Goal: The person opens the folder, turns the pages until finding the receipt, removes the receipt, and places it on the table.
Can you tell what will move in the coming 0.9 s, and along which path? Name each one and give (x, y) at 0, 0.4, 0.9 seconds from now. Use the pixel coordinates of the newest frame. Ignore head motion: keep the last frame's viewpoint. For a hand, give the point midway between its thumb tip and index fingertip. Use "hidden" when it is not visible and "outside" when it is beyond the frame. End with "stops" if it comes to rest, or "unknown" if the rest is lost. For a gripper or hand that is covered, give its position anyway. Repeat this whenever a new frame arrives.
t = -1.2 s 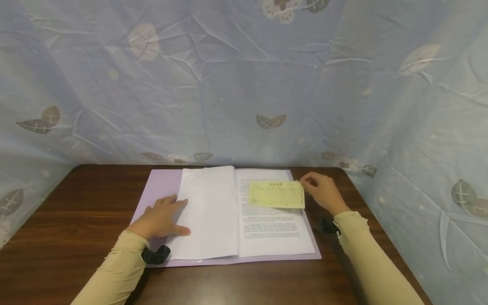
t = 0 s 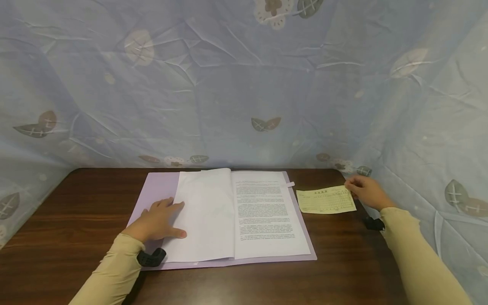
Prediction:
right hand: (342, 185) (341, 186) (321, 186)

